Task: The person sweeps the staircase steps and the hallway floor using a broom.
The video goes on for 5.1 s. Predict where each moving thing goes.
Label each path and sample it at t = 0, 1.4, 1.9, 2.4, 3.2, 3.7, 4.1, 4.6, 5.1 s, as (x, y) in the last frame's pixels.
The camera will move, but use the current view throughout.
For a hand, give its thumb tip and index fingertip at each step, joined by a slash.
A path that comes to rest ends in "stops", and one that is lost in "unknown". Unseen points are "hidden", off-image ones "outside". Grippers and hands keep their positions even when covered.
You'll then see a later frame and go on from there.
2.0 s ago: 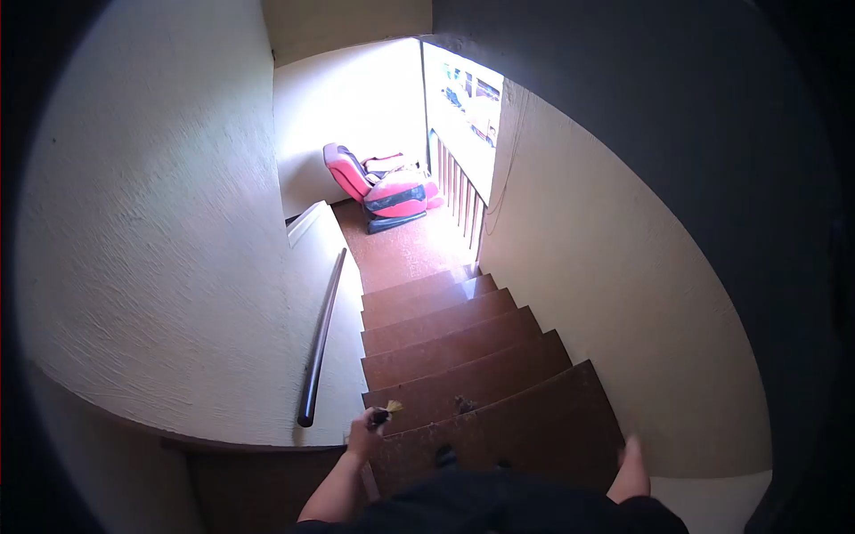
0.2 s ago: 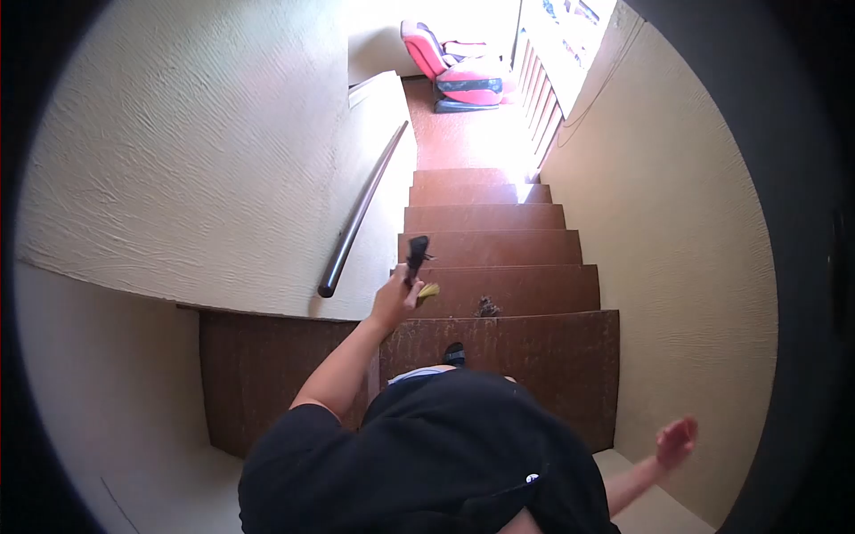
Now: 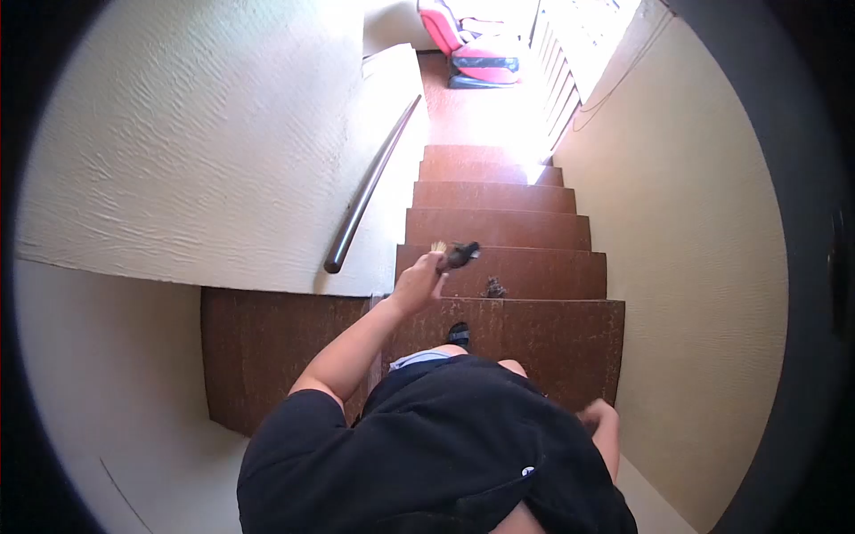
yellow-bristled broom with black and orange handle: (449, 256) (499, 253) (454, 250) (579, 252) (623, 257) (626, 257) (541, 198) (529, 154) outside
left hand: (443, 274)/(440, 256) (366, 236)/(346, 230) (368, 236)/(348, 232) (369, 236)/(350, 230) (366, 239)/(348, 233) (365, 243)/(350, 240) (398, 230)/(380, 210) unknown
right hand: (585, 389)/(593, 389) (506, 264)/(511, 267) (466, 263)/(465, 265) (594, 271)/(592, 266) (635, 264)/(634, 264) (637, 262)/(638, 260) (548, 227)/(546, 222) unknown

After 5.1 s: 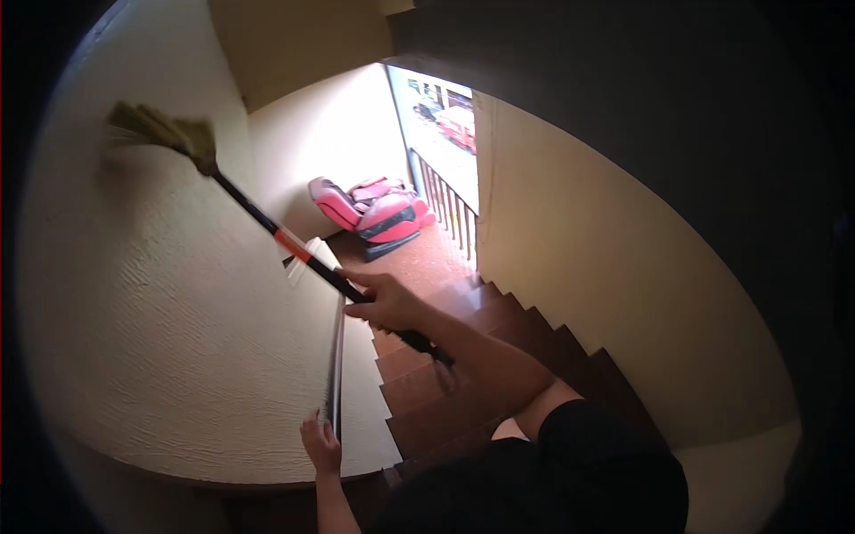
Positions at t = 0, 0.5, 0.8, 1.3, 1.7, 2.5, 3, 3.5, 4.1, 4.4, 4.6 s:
yellow-bristled broom with black and orange handle: (289, 243) (543, 210) (510, 284) (662, 405) (724, 436) (625, 271) (506, 235) (421, 321) (407, 354) (405, 356) (443, 346)
left hand: (326, 424)/(322, 417) (342, 394)/(337, 389) (330, 416)/(321, 413) (362, 405)/(352, 404) (370, 380)/(365, 385) (352, 415)/(338, 416) (372, 386)/(366, 385) (345, 365)/(339, 366) (348, 357)/(337, 361) stops
right hand: (352, 316)/(344, 277) (548, 271)/(555, 247) (527, 318)/(531, 320) (655, 418)/(655, 424) (699, 444)/(699, 446) (621, 304)/(629, 296) (529, 251)/(526, 253) (435, 329)/(437, 330) (412, 362)/(415, 362) (415, 356)/(415, 360) (454, 345)/(456, 346)

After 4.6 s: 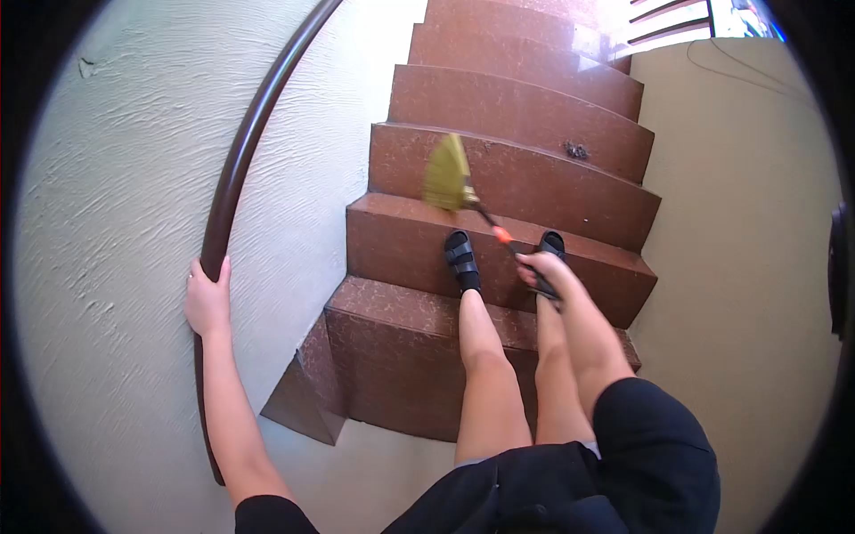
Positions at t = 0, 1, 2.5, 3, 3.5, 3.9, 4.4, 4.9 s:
yellow-bristled broom with black and orange handle: (500, 232) (381, 250) (710, 301) (705, 308) (706, 289) (663, 188) (478, 70) (547, 119)
left hand: (225, 258)/(200, 263) (224, 261)/(199, 269) (473, 473)/(470, 475) (516, 449)/(512, 449) (517, 440)/(512, 439) (525, 386)/(523, 386) (445, 280)/(432, 272) (446, 278)/(441, 276)
right hand: (517, 256)/(518, 266) (389, 284)/(394, 291) (720, 331)/(717, 323) (717, 331)/(714, 325) (717, 321)/(714, 316) (666, 220)/(667, 227) (492, 106)/(494, 113) (561, 133)/(568, 141)

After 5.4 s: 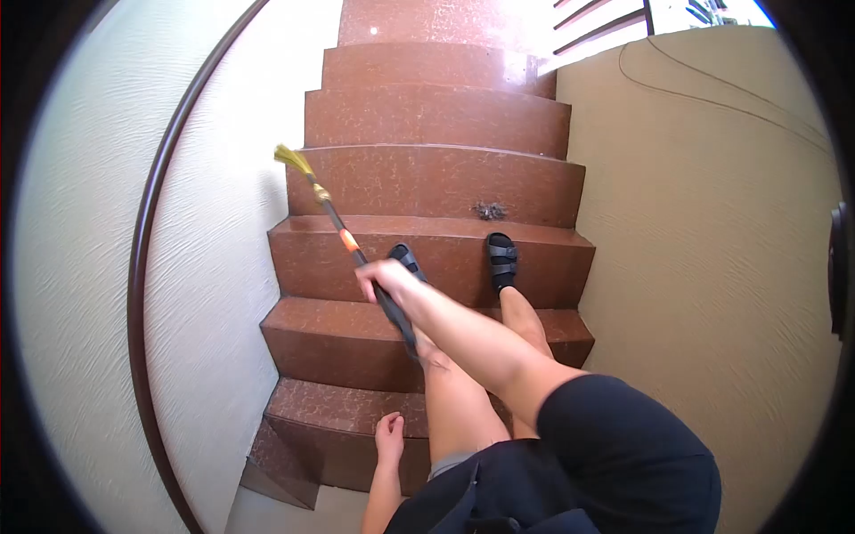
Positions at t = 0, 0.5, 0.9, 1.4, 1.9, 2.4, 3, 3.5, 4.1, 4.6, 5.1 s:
yellow-bristled broom with black and orange handle: (347, 239) (596, 239) (627, 266) (626, 267) (601, 249) (372, 164) (318, 98) (302, 97) (407, 98) (313, 63) (569, 118)
left hand: (401, 420)/(399, 416) (441, 428)/(438, 425) (442, 429)/(439, 426) (429, 427)/(425, 425) (393, 415)/(385, 411) (136, 189)/(123, 182) (164, 156)/(146, 161) (165, 151)/(148, 155) (167, 147)/(150, 151) (170, 139)/(153, 141) (326, 188)/(302, 164)
right hand: (365, 273)/(372, 283) (606, 252)/(613, 258) (646, 278)/(648, 282) (649, 285)/(642, 273) (623, 269)/(617, 258) (395, 221)/(398, 218) (331, 114)/(335, 115) (301, 116)/(304, 116) (422, 111)/(427, 114) (320, 83)/(322, 84) (582, 130)/(585, 133)

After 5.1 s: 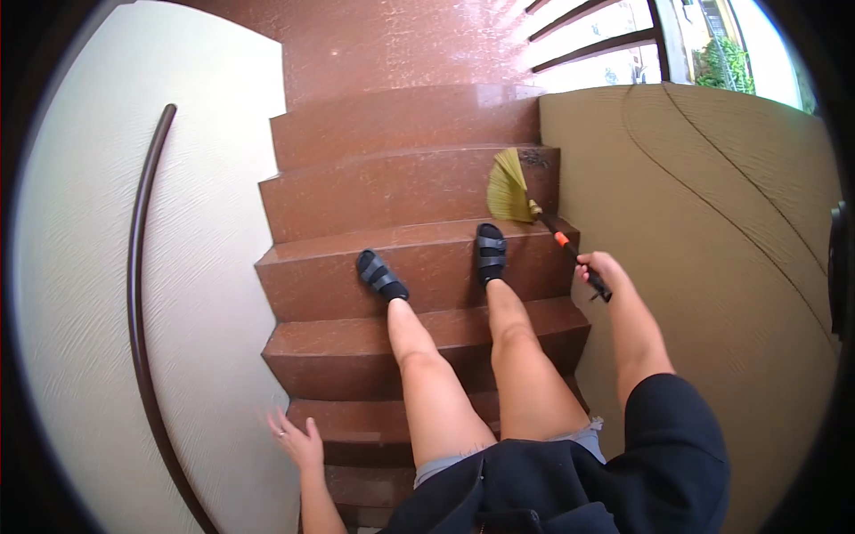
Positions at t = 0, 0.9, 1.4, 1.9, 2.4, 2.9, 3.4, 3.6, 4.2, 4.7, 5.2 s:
yellow-bristled broom with black and orange handle: (560, 239) (626, 230) (615, 215) (566, 116) (247, 129) (270, 137) (380, 110) (502, 113) (587, 113) (580, 104) (570, 80)
dark gray dust clump: (533, 159) (533, 159) (533, 159) (533, 159) (533, 159) (533, 159) (533, 159) (533, 159) (500, 52) (486, 47) (486, 47)
left hand: (304, 424)/(274, 410) (382, 449)/(353, 442) (385, 452)/(358, 447) (288, 399)/(256, 390) (140, 226)/(122, 227) (137, 220)/(121, 220) (141, 216)/(125, 216) (157, 218)/(135, 211) (324, 205)/(295, 184) (347, 229)/(317, 212) (321, 267)/(293, 263)
right hand: (576, 256)/(579, 261) (653, 257)/(650, 257) (641, 243)/(645, 240) (584, 168)/(588, 176) (270, 138)/(273, 139) (272, 164)/(276, 165) (402, 121)/(404, 125) (521, 126)/(524, 130) (612, 126)/(614, 129) (609, 117)/(609, 119) (580, 112)/(582, 115)

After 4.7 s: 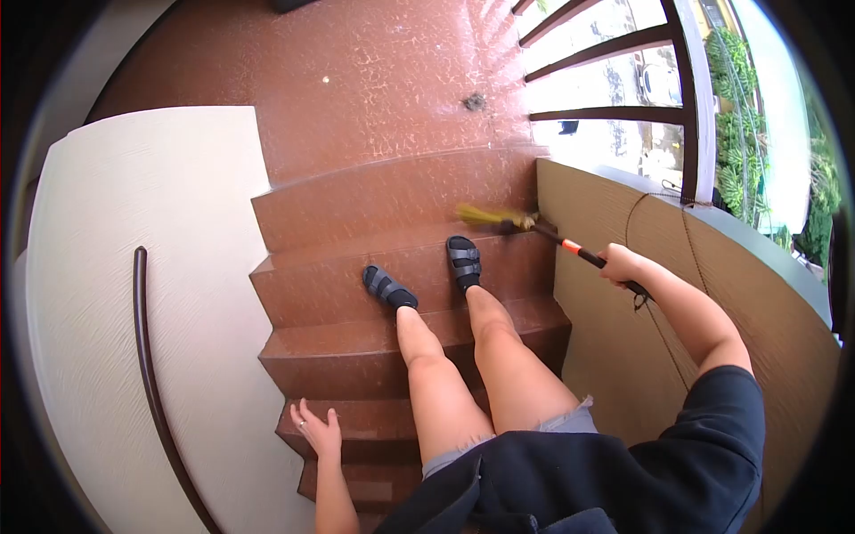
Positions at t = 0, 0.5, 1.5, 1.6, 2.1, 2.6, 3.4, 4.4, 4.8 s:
yellow-bristled broom with black and orange handle: (569, 246) (559, 227) (477, 94) (430, 93) (497, 126) (305, 106) (325, 84) (475, 45) (370, 14)
dark gray dust clump: (474, 101) (474, 101) (474, 101) (474, 101) (474, 101) (474, 101) (320, 70) (260, 52) (260, 52)
left hand: (326, 412)/(299, 401) (312, 427)/(289, 422) (275, 259)/(275, 261) (279, 247)/(278, 249) (231, 225)/(222, 210) (141, 266)/(123, 256) (143, 253)/(133, 252) (174, 194)/(162, 194) (258, 39)/(253, 28)
right hand: (602, 267)/(602, 266) (564, 279)/(566, 280) (462, 109)/(463, 109) (418, 107)/(418, 107) (496, 161)/(495, 164) (296, 125)/(299, 124) (310, 103)/(309, 105) (454, 64)/(453, 66) (390, 38)/(389, 42)

